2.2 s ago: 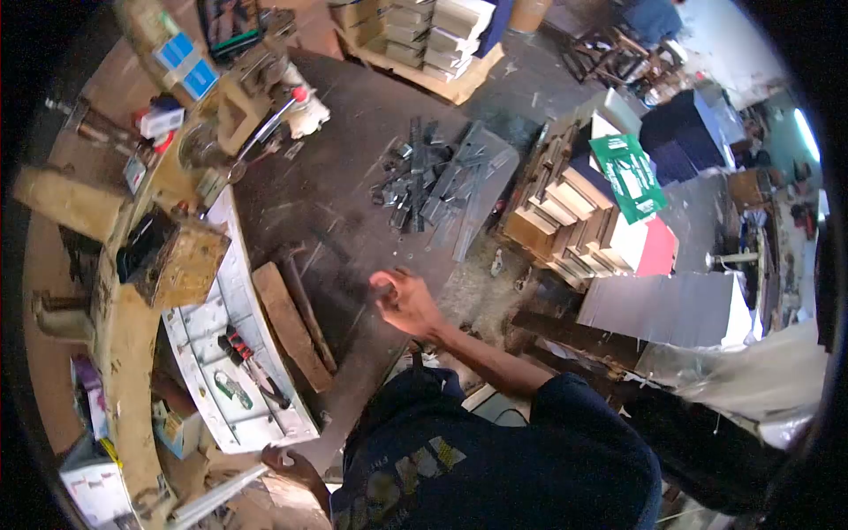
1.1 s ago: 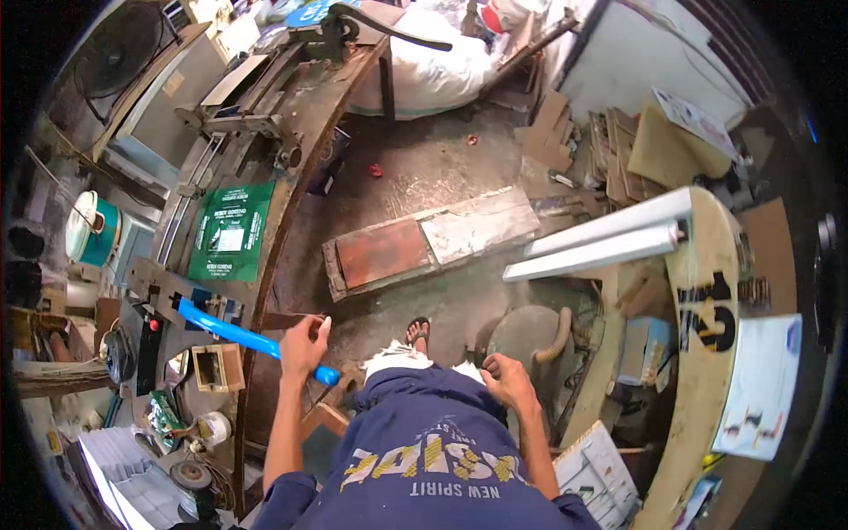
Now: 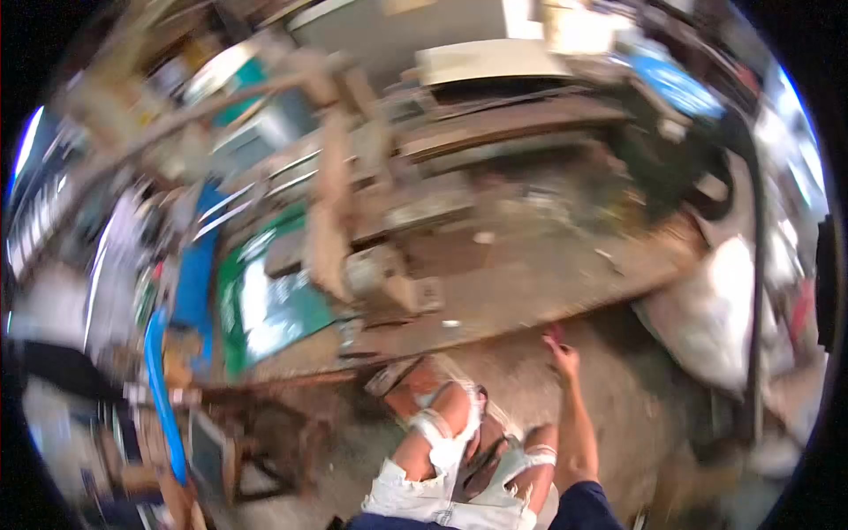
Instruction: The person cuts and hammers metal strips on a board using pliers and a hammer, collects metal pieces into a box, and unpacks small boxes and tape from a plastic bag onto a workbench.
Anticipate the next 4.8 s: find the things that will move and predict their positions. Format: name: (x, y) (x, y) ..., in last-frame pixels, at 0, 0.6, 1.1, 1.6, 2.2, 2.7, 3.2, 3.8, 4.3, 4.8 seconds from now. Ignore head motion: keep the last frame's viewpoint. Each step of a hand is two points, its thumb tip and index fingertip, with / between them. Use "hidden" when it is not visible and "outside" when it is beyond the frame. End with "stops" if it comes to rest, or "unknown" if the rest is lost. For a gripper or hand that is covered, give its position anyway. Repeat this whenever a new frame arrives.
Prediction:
open cardboard shoebox with blue sides: hidden hidden (517, 414) outside outside outside outside outside stops
left hand: (186, 475)/(168, 465) (185, 479)/(172, 480) (196, 472)/(172, 464) (131, 528)/(135, 519) outside outside outside outside outside outside
right hand: (550, 339)/(554, 345) (561, 318)/(557, 320) (533, 466)/(561, 429) outside unknown

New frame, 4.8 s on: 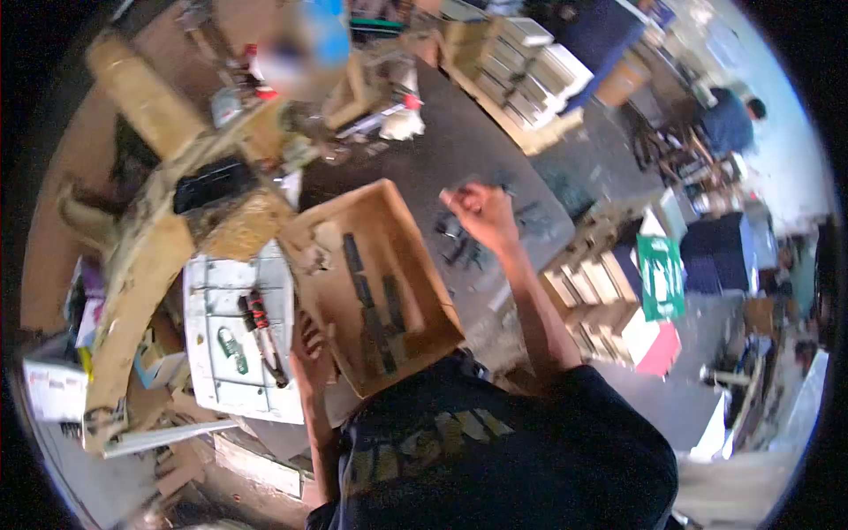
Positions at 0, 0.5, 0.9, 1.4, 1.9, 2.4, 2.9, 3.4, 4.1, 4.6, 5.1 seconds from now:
long gray metal strip: (477, 213) (476, 215) (490, 214) (392, 284) (392, 284) (392, 284) (392, 284) (392, 284) (392, 284) hidden hidden
few long dark metal strips: hidden hidden hidden hidden hidden hidden hidden (505, 245) (527, 219) (392, 283) (390, 285)
left hand: (329, 337)/(304, 313) (325, 330)/(310, 310) (338, 333)/(321, 312) (328, 333)/(308, 319) (317, 341)/(307, 333) (314, 342)/(301, 329) (317, 346)/(302, 332) (341, 330)/(320, 334) (332, 324)/(309, 315) (338, 328)/(325, 331) (320, 324)/(310, 316)
right hand: (448, 200)/(459, 199) (489, 222)/(499, 217) (496, 211)/(507, 209) (415, 97)/(428, 99) outside outside outside (530, 230)/(527, 211) (557, 215)/(554, 212) (441, 317)/(447, 305) (512, 249)/(536, 268)

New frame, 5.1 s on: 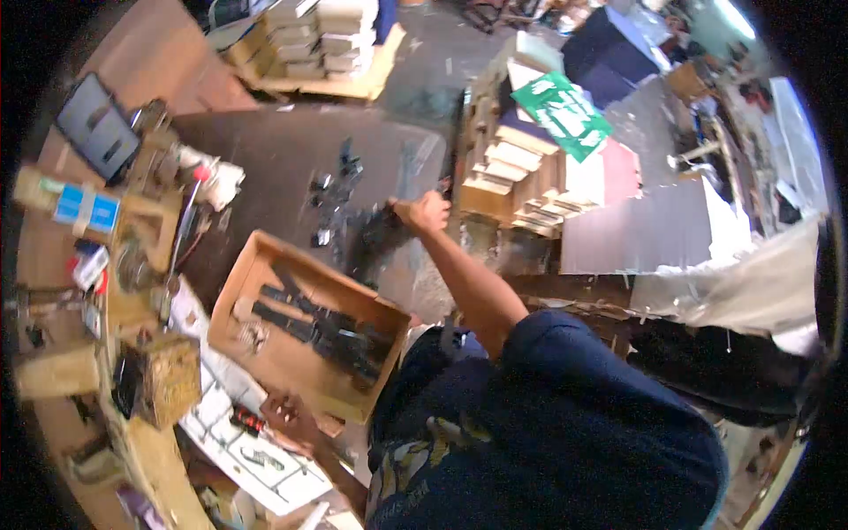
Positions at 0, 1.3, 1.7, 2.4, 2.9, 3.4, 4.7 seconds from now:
bundle of flat metal strips: (408, 212) (347, 237) (347, 237) (335, 229) (339, 220) (344, 223) (262, 365)
left hand: (287, 399)/(277, 399) (292, 420)/(276, 430) (288, 422)/(271, 425) (278, 414)/(263, 419) (289, 412)/(273, 413) (294, 417)/(272, 419) (306, 407)/(299, 412)
right hand: (394, 202)/(430, 200) (122, 152)/(129, 129) (327, 135)/(353, 117) (364, 192)/(378, 177) (359, 192)/(376, 178) (359, 191)/(374, 176) (107, 150)/(125, 110)

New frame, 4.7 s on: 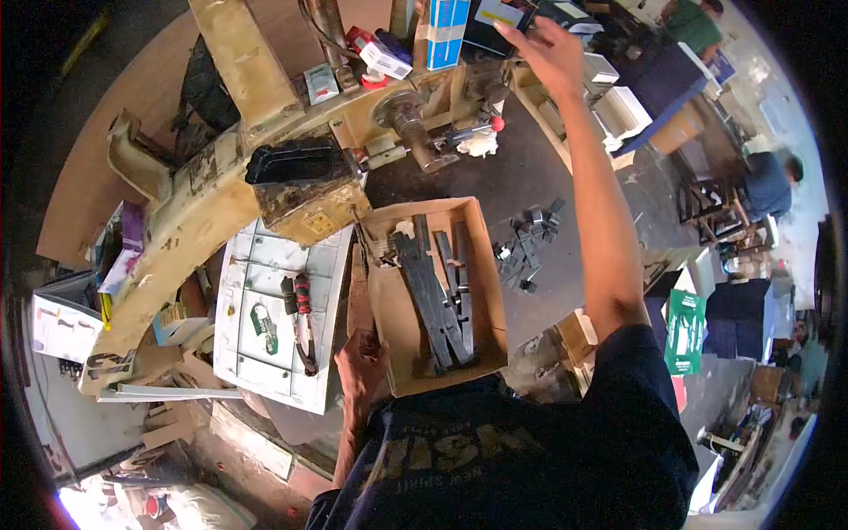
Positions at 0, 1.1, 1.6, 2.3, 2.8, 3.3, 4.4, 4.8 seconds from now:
handful of small bent metal pieces: (530, 233) (532, 234) (539, 229) (405, 361) (405, 361) hidden hidden hidden
dark metal strip with bent pieces: hidden hidden (495, 240) (495, 240) (498, 258) (422, 312) hidden hidden
shiny metal strip with scraps: hidden hidden hidden hidden hidden (534, 272) (524, 267) (504, 271)
left hand: (381, 344)/(371, 341) (366, 337)/(356, 339) (364, 339)/(355, 339) (342, 346)/(327, 353) (337, 354)/(325, 360) (343, 351)/(340, 342) (345, 353)/(341, 352) (342, 355)/(333, 355)
right hand: (504, 31)/(527, 26) (535, 224)/(541, 224) (521, 243)/(525, 230) (487, 253)/(505, 252) (494, 244)/(502, 248) (407, 323)/(421, 306) (518, 275)/(531, 268) (497, 272)/(509, 266)

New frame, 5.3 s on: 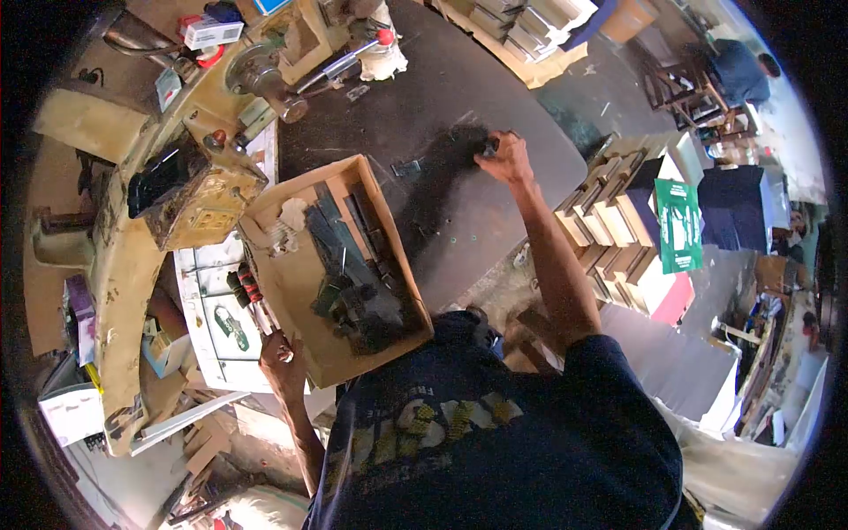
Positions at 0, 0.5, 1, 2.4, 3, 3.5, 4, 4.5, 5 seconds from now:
open cardboard shoebox with blue sides: (335, 270) (335, 270) (335, 270) (335, 270) (335, 270) (335, 270) (336, 267) (336, 278) (274, 413)
shiny metal strip with scraps: (488, 147) (369, 254) hidden hidden hidden hidden hidden hidden hidden
small flat metal scraps: (407, 168) (407, 168) (409, 168) (426, 216) (464, 175) (477, 169) (371, 254) hidden hidden
left hand: (296, 338)/(288, 332) (297, 335)/(289, 330) (296, 336)/(290, 337) (296, 338)/(292, 346) (303, 356)/(285, 356) (366, 405)/(356, 396) (275, 337)/(283, 312) (288, 355)/(282, 337) (275, 489)/(274, 478)
right hand: (477, 151)/(487, 138) (385, 228)/(396, 222) (423, 178)/(398, 164) (441, 230)/(419, 212) (461, 179)/(457, 166) (475, 170)/(481, 164) (372, 265)/(371, 240) (410, 289)/(411, 283) (298, 419)/(303, 409)

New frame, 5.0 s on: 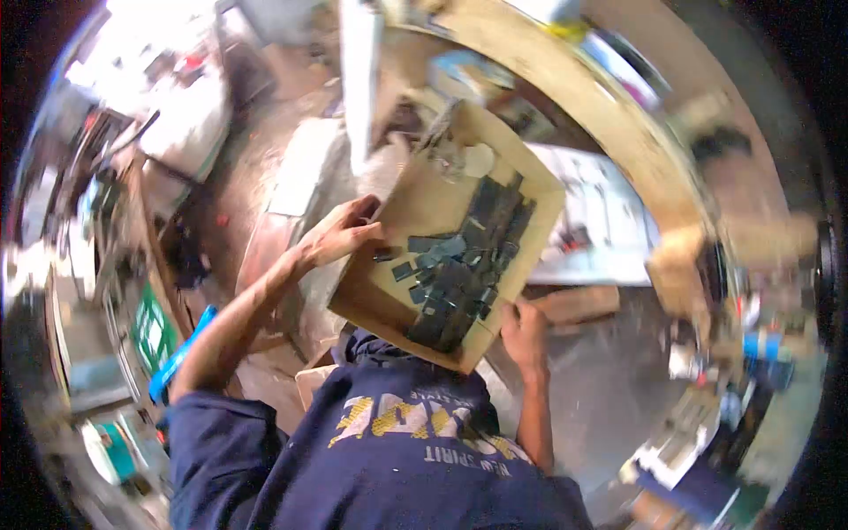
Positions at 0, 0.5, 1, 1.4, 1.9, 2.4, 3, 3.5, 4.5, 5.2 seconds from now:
open cardboard shoebox with blue sides: (448, 236) (275, 169) (225, 173) (208, 186) (188, 251) (168, 261) (173, 250) (171, 259) (168, 249) hidden
left hand: (384, 228)/(382, 220) (223, 203)/(228, 203) (208, 189)/(213, 196) (200, 188)/(204, 190) (172, 260)/(171, 273) (165, 267)/(158, 281) (187, 253)/(173, 263) (178, 265)/(164, 271) (178, 253)/(166, 254) (196, 228)/(184, 246)
right hand: (503, 304)/(502, 306) (314, 148)/(325, 152) (251, 120)/(267, 135) (216, 124)/(224, 136) (210, 157)/(214, 156) (216, 165)/(217, 162) (217, 166)/(217, 163) (217, 168)/(218, 165) (217, 169)/(218, 166) (224, 149)/(227, 145)

